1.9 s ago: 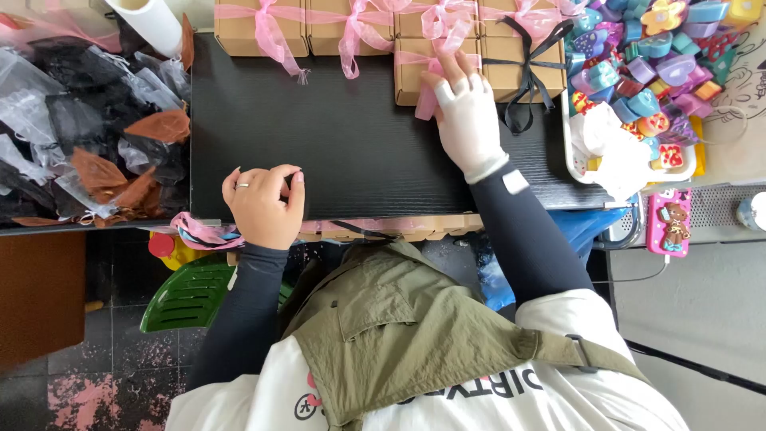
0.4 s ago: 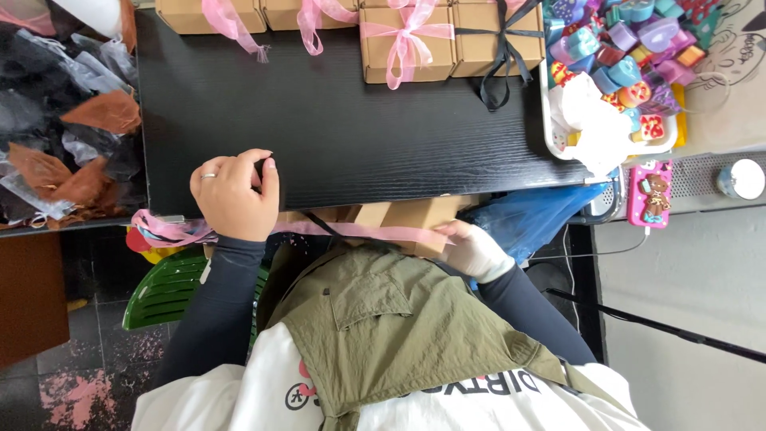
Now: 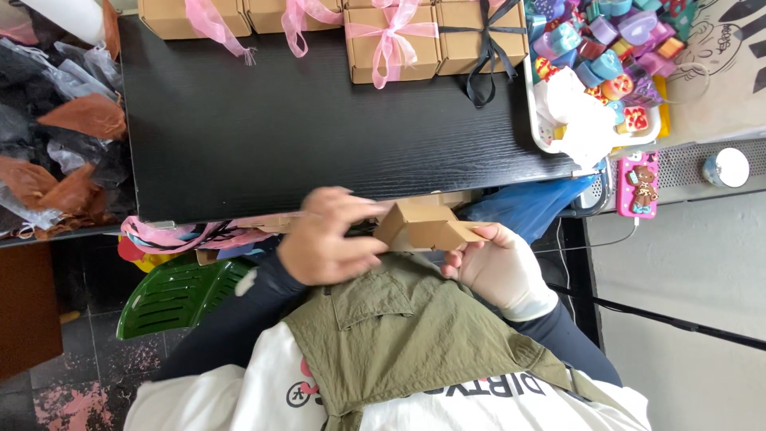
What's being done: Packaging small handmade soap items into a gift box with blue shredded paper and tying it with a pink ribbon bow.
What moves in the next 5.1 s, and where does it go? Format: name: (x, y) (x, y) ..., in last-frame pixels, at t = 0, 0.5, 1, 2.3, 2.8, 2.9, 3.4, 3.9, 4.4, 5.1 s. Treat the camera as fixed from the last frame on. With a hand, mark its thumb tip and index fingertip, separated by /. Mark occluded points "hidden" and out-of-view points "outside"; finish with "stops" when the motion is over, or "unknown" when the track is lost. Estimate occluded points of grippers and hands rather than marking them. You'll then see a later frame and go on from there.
open cardboard box: (425, 227) (398, 162) (369, 120) stops
clump of blue shredded paper: hidden hidden hidden (455, 229) (456, 223) (456, 221) (448, 230) (519, 247) (454, 229) (414, 192)
blue plastic bag: (527, 210) (527, 210) (512, 222) (506, 222) (522, 222) (522, 222) (522, 222) (505, 218) (534, 215) (534, 215)
left hand: (375, 262)/(378, 250) (367, 193)/(371, 156) (335, 153)/(325, 140) (443, 245)/(445, 217) (450, 252)/(446, 226) (452, 251)/(446, 231) (440, 239)/(441, 231) (446, 255)/(448, 243) (447, 203)/(465, 218) (385, 163)/(420, 146)
right hand: (481, 226)/(488, 247) (524, 217)/(506, 252) (501, 222)/(511, 214) (457, 242)/(449, 232) (466, 233)/(468, 208) (464, 229)/(468, 203) (439, 242)/(459, 243) (524, 231)/(512, 234) (433, 228)/(423, 204) (395, 165)/(378, 128)

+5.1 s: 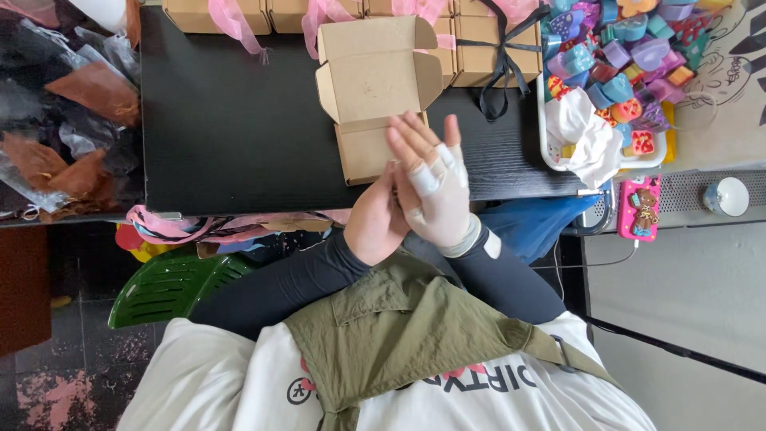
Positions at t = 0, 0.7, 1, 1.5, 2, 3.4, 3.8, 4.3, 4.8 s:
open cardboard box: (378, 117) (382, 109) (398, 121) (396, 145) (398, 148) (395, 137) (398, 136) (394, 137) (391, 137)
clump of blue shredded paper: (424, 196) (374, 143) (406, 173) (389, 168) (393, 178) (389, 166) (388, 163) (386, 162) (381, 164)
left hand: (393, 166)/(428, 152) (398, 137)/(396, 122) (423, 200)/(426, 144) (378, 227)/(367, 182) (382, 237)/(357, 200) (387, 221)/(357, 192) (381, 207)/(357, 188) (384, 206)/(361, 175) (374, 201)/(352, 186)
right hand: (404, 168)/(391, 130) (419, 173)/(416, 152) (414, 201)/(421, 191) (404, 217)/(414, 179) (406, 230)/(427, 187) (398, 222)/(417, 188) (391, 224)/(404, 192) (388, 212)/(394, 182) (373, 220)/(377, 183)

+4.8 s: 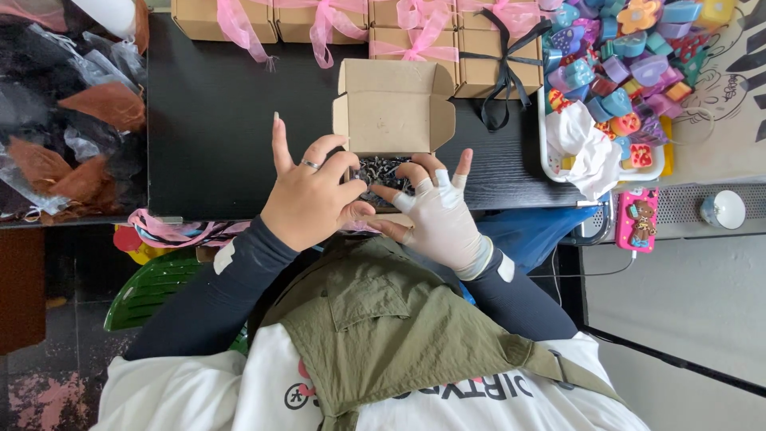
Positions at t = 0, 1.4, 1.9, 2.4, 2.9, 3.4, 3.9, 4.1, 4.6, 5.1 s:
white wiping cloth: (583, 146) (583, 146) (583, 139) (658, 135) (388, 170) (413, 212) (408, 213) (415, 198) (417, 206) (419, 247)
left hand: (374, 209)/(353, 194) (368, 209)/(358, 201) (373, 199)/(366, 184) (374, 193)/(367, 169) (394, 189)/(392, 163) (411, 210)/(400, 173) (373, 202)/(335, 139) (365, 223)/(386, 218) (382, 206)/(386, 188) (394, 208)/(383, 192)
right hand: (373, 228)/(377, 191) (390, 223)/(404, 197) (571, 156)/(613, 152) (650, 175)/(647, 165) (454, 214)/(447, 219) (425, 243)/(410, 210) (444, 226)/(477, 158) (457, 228)/(447, 207) (450, 227)/(448, 205) (429, 248)/(413, 214)

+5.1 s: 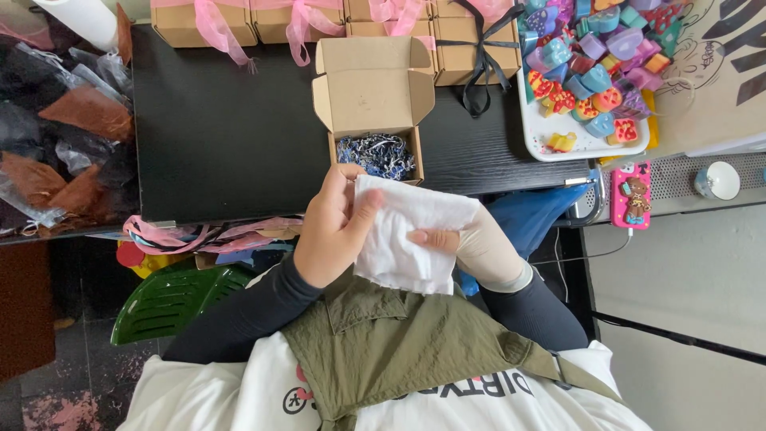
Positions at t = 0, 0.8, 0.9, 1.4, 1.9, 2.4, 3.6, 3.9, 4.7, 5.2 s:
white wiping cloth: (409, 233) (423, 264) (423, 254) (508, 199) (550, 144) (549, 128) (440, 177) (402, 188) (409, 189) (397, 240)
red and yellow bell-shaped soap: (564, 101) (564, 101) (564, 101) (564, 101) hidden hidden (399, 209) (382, 199) (403, 218) (416, 225)
left hand: (384, 198)/(372, 184) (374, 245)/(373, 255) (377, 236)/(380, 247) (411, 239)/(425, 240) (364, 229)/(371, 231) (376, 231)/(383, 232) (379, 229)/(406, 179) (400, 225)/(387, 165) (414, 246)/(409, 194) (416, 265)/(417, 198)
right hand: (420, 235)/(404, 203) (432, 270)/(419, 241) (418, 276)/(422, 253) (496, 189)/(536, 174) (554, 105)/(570, 93) (537, 109)/(561, 90) (443, 180)/(455, 140) (412, 210)/(411, 172) (439, 210)/(414, 165) (412, 243)/(396, 210)

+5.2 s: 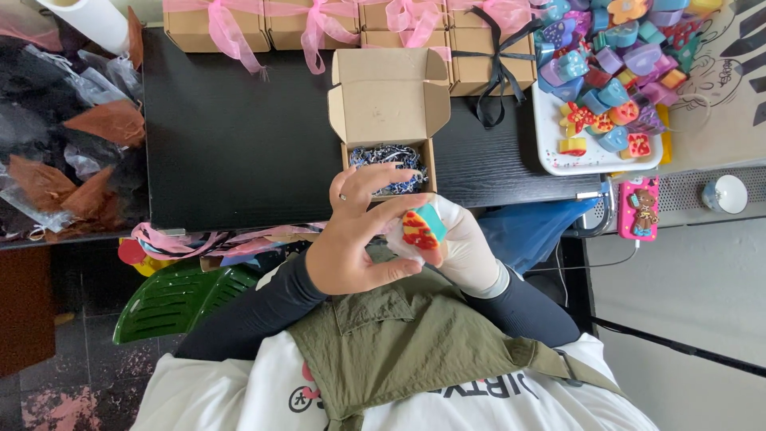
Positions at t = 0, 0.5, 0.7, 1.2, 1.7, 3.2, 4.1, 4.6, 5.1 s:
white wiping cloth: (403, 242) (421, 250) (422, 247) (405, 234) (542, 176) (417, 221) (419, 229) (405, 223) (411, 246)
red and yellow bell-shaped soap: (421, 227) (402, 220) (392, 226) (380, 193) (316, 186) (303, 175) stops
light blue heart soap: hidden hidden hidden hidden hidden (387, 216) (379, 239) (368, 242) (421, 254)
left hand: (420, 267)/(423, 200) (410, 246)/(391, 199) (401, 252)/(392, 192) (395, 216)/(382, 189) (317, 200)/(315, 169) (385, 228)/(394, 188) (394, 266)/(378, 193) (384, 276)/(383, 212) (415, 267)/(429, 249)
right hand: (417, 245)/(401, 212) (409, 233)/(393, 234) (419, 261)/(405, 246) (406, 227)/(405, 199) (532, 171)/(523, 170) (376, 233)/(410, 200) (388, 239)/(402, 223) (408, 217)/(397, 186) (434, 272)/(393, 198)

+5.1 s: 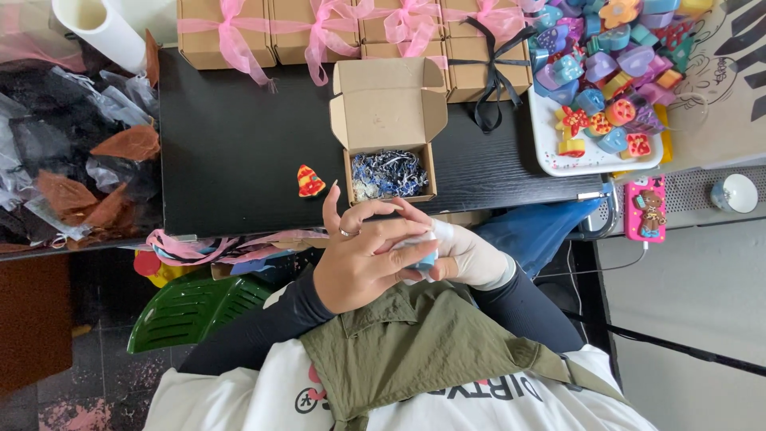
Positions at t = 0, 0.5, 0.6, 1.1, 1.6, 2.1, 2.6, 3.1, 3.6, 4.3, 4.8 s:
white wiping cloth: (415, 248) (424, 230) (428, 229) (444, 222) (462, 213) (483, 204) (434, 189) (411, 218) (407, 256) (419, 267) (496, 166)
light blue heart soap: (425, 255) (399, 243) (388, 236) (266, 185) (279, 181) (272, 182) stops
blue dotted heart soap: hidden hidden hidden hidden hidden (435, 222) (395, 228) (386, 228) (365, 212) (411, 249) (328, 209)
left hand: (420, 268)/(432, 250) (402, 255)/(410, 224) (401, 251)/(396, 215) (287, 190)/(263, 173) (294, 189)/(270, 168) (408, 239)/(423, 191) (375, 215)/(391, 199) (391, 255)/(390, 197) (383, 239)/(369, 185) (421, 303)/(431, 231) (347, 234)/(338, 190)
right hand: (438, 272)/(398, 202) (414, 242)/(381, 199) (413, 242)/(390, 199) (577, 91)/(599, 54) (572, 100)/(598, 73) (413, 260)/(446, 196) (427, 222)/(443, 143) (393, 235)/(387, 203) (409, 241)/(391, 234) (419, 252)/(385, 211) (498, 168)/(521, 169)

